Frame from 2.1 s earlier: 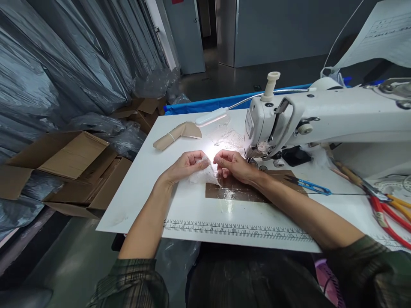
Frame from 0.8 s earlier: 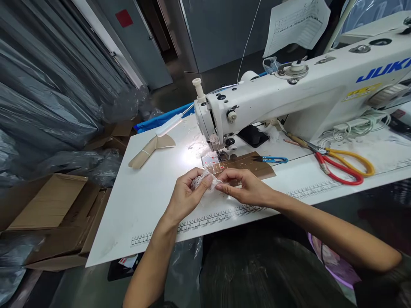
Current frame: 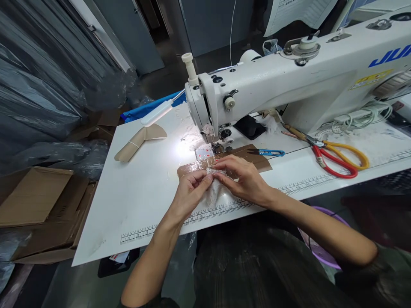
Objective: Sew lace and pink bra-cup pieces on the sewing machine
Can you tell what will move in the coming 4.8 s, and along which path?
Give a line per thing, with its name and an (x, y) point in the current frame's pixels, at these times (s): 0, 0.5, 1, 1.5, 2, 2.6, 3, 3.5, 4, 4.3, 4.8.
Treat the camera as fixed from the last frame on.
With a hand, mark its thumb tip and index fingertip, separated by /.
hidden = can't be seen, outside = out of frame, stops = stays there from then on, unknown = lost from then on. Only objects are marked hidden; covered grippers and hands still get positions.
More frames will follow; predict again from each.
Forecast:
white lace piece: (213, 186) (219, 183) (221, 197) (215, 176) (215, 180) (205, 180) (202, 179) (213, 180) (204, 175) (205, 168) (203, 163)
left hand: (218, 176)/(218, 181) (216, 176)/(216, 181) (226, 208)/(221, 206) (245, 213)/(228, 189) (215, 194)/(211, 197) (199, 189)/(198, 191) (216, 236)/(206, 220) (210, 171)/(206, 172) (202, 163)/(196, 165) (208, 167)/(202, 159) (219, 175)/(216, 172)
right hand: (215, 176)/(213, 172) (226, 163)/(228, 171) (228, 174)/(233, 180) (227, 165)/(231, 169) (232, 172)/(233, 175) (208, 200)/(209, 204) (236, 159)/(242, 168) (219, 180)/(218, 165) (213, 171)/(219, 172) (216, 161)/(218, 165) (234, 153)/(233, 159)

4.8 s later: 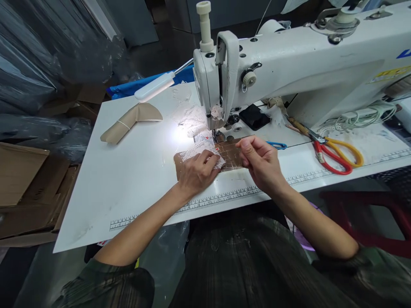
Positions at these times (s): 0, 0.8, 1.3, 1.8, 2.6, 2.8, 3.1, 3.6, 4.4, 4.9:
white lace piece: (203, 151) (204, 151) (207, 157) (208, 162) (205, 156) (204, 158) (204, 154) stops
left hand: (220, 164)/(217, 162) (216, 162)/(214, 161) (218, 165)/(212, 168) (205, 155)/(206, 151) (212, 180)/(214, 174) (208, 178)/(211, 175) (209, 173)/(213, 174) (210, 176)/(214, 176) (210, 175)/(214, 175) (211, 177)/(215, 172)
right hand: (244, 140)/(240, 148) (246, 173)/(251, 173) (216, 171)/(216, 162) (228, 155)/(221, 153) (234, 166)/(227, 163) (219, 158)/(211, 153) (221, 157)/(212, 153) (224, 155)/(212, 151) (225, 161)/(214, 160) (225, 162)/(213, 159)

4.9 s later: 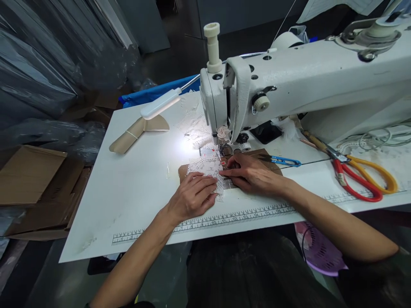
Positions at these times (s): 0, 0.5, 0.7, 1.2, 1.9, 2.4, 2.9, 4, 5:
white lace piece: (208, 169) (209, 168) (210, 170) (208, 176) (214, 176) (215, 177) (215, 174) (217, 171) (219, 170)
left hand: (216, 195)/(220, 190) (218, 199)/(223, 189) (211, 188)/(215, 179) (204, 161)/(203, 163) (211, 169)/(214, 166) (218, 174)/(220, 163) (217, 167)/(222, 158) (219, 168)/(223, 158) (221, 164)/(222, 156)
right hand: (231, 179)/(218, 175) (231, 179)/(220, 175) (230, 178)/(219, 176) (232, 179)/(220, 176) (231, 178)/(219, 175) (231, 177)/(220, 175) (232, 174)/(221, 170) (231, 173)/(222, 171) (229, 166)/(220, 163)

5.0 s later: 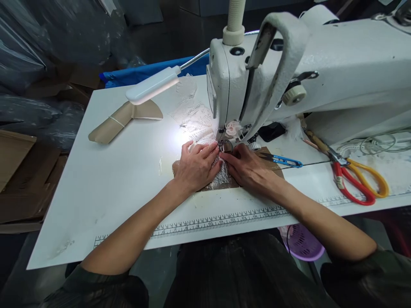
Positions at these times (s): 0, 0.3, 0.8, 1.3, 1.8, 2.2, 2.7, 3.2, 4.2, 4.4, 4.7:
white lace piece: (218, 169) (218, 167) (210, 161) (215, 158) (213, 154) (213, 154) (212, 153) (210, 150) (213, 149) stops
left hand: (220, 162)/(221, 152) (219, 159)/(221, 149) (205, 149)/(209, 145) (219, 177)/(220, 176) (220, 175)/(223, 175) (220, 176)/(222, 176) (221, 180)/(224, 177) (221, 180)/(223, 175) (221, 170)/(221, 170) (221, 169)/(221, 170) (223, 170)/(224, 166)
right hand: (229, 164)/(220, 161) (230, 164)/(220, 159) (258, 164)/(246, 157) (240, 302)/(230, 279) (234, 157)/(227, 154) (234, 163)/(222, 158) (233, 169)/(222, 166) (232, 168)/(222, 162) (241, 159)/(232, 158) (240, 164)/(231, 163) (238, 166)/(229, 163)

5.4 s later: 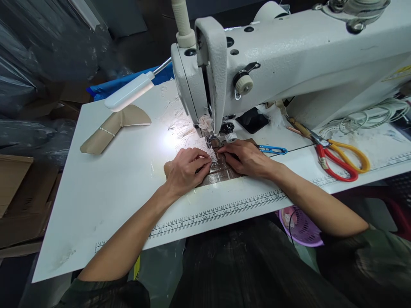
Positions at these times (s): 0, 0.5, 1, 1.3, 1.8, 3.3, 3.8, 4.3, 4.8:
white lace piece: (200, 145) (196, 148) (192, 143) (190, 141) (187, 137) (182, 137) (175, 134) stops
tied bundle of beige bra-cup pieces: (114, 124) (114, 124) (114, 124) (114, 124) (114, 124) (114, 124) (116, 122) (139, 171) (149, 181)
blue thread snips: (271, 150) (271, 150) (271, 150) (271, 150) (271, 150) (271, 150) (271, 150) (271, 150) (260, 149)
left hand: (210, 163)/(211, 164) (211, 170)/(213, 167) (210, 169)/(212, 160) (209, 168)/(211, 156) (209, 166)/(209, 152) (205, 153)/(206, 129) (113, 131)/(96, 127) (120, 194)/(124, 176) (168, 157)/(174, 148)
right hand: (225, 156)/(217, 155) (224, 162)/(211, 160) (221, 159)/(210, 151) (221, 161)/(210, 156) (221, 159)/(211, 152) (225, 153)/(220, 146) (226, 155)/(220, 149) (175, 223)/(154, 210) (262, 152)/(260, 146)

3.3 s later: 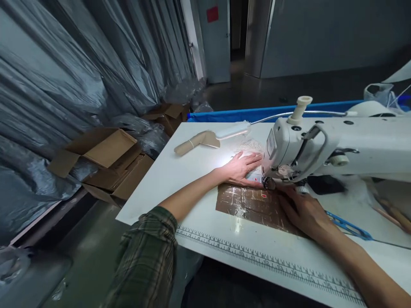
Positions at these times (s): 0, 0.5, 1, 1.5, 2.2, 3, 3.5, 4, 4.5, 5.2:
white lace piece: (252, 168) (246, 163) (246, 163) (246, 163) (248, 175) (230, 166) (229, 162) (228, 165) stops
tied bundle of beige bra-cup pieces: (198, 139) (200, 138) (204, 178) (205, 188) stops
blue thread snips: (345, 226) (345, 226) (345, 226) (326, 213) (260, 191) (243, 200) (246, 222) stops
left hand: (261, 188)/(267, 168) (199, 144)/(190, 138) (197, 188)/(197, 176) (237, 178)/(240, 173) (240, 179)/(234, 179) (232, 157)/(228, 156) (230, 163)/(230, 149) (229, 161)/(231, 152) (230, 163)/(234, 156) (230, 162)/(233, 157)
right hand: (281, 197)/(275, 188) (282, 199)/(275, 190) (225, 233)/(215, 213) (330, 217)/(328, 209) (269, 205)/(266, 190) (236, 199)/(245, 174) (230, 160)/(228, 163) (229, 165)/(232, 172) (231, 166)/(235, 173) (231, 167)/(235, 174)

